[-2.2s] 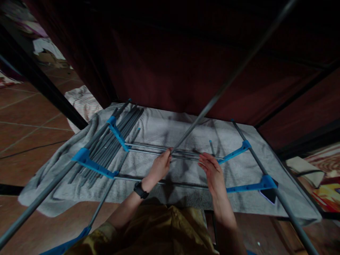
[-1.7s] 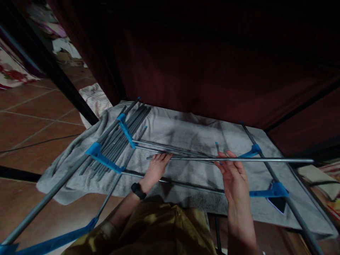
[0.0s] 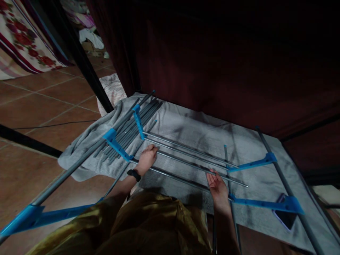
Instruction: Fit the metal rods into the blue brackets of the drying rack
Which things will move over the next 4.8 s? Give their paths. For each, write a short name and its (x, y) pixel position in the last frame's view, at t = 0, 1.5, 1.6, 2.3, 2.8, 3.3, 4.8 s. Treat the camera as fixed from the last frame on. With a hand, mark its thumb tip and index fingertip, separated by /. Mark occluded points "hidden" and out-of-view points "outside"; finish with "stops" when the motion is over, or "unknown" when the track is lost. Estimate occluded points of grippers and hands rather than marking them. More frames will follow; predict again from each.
silver metal rod: (193, 165) (190, 160) (189, 160) (186, 161) (187, 161) (186, 159) (178, 149)
left hand: (154, 153)/(158, 152) (150, 147)/(150, 146) (154, 148)/(153, 146) (167, 152)/(161, 154) (174, 155)/(171, 154) (181, 156)/(176, 155) (192, 155)/(189, 153)
right hand: (215, 173)/(216, 174) (222, 173)/(220, 173) (221, 172)/(219, 173) (224, 176)/(224, 175) (226, 177)/(225, 177) (225, 178)/(226, 178) (211, 174)/(212, 173)

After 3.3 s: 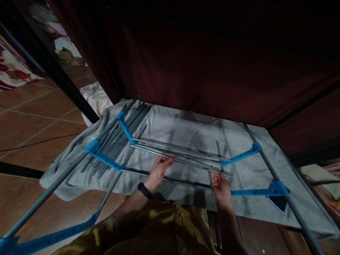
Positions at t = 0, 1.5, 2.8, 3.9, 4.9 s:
silver metal rod: (180, 160) (171, 151) (217, 122) (183, 162) (186, 166)
left hand: (173, 158)/(169, 157) (183, 155)/(180, 154) (174, 152)/(178, 146) (148, 162)/(157, 158) (146, 159)/(150, 160)
right hand: (220, 173)/(220, 173) (206, 171)/(207, 170) (205, 164)/(205, 162) (214, 169)/(215, 170) (221, 174)/(220, 172)

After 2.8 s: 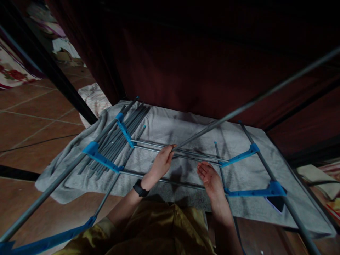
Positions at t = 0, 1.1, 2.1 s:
silver metal rod: (215, 124) (182, 164) (184, 168)
left hand: (172, 153)/(177, 148) (147, 163)/(155, 159) (144, 161)/(148, 161)
right hand: (203, 166)/(204, 164) (213, 171)/(213, 171) (219, 175)/(218, 173)

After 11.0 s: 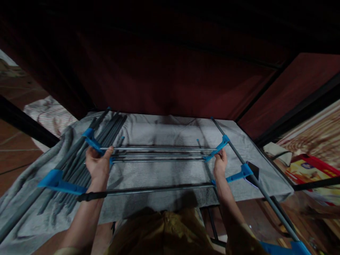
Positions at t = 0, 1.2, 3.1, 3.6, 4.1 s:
silver metal rod: (165, 149) (166, 149) (168, 141) (162, 144) (166, 143)
drying rack frame with blue brackets: (162, 171) (163, 171) (166, 163) stops
left hand: (112, 147)/(98, 146) (105, 146)/(105, 146) unknown

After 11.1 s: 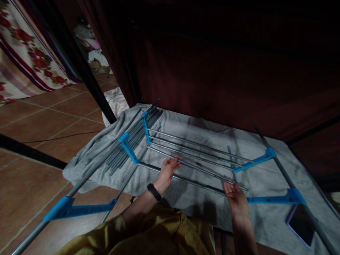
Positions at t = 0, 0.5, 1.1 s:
left hand: (178, 158)/(176, 159) (183, 159)/(181, 160) (190, 159)/(188, 159)

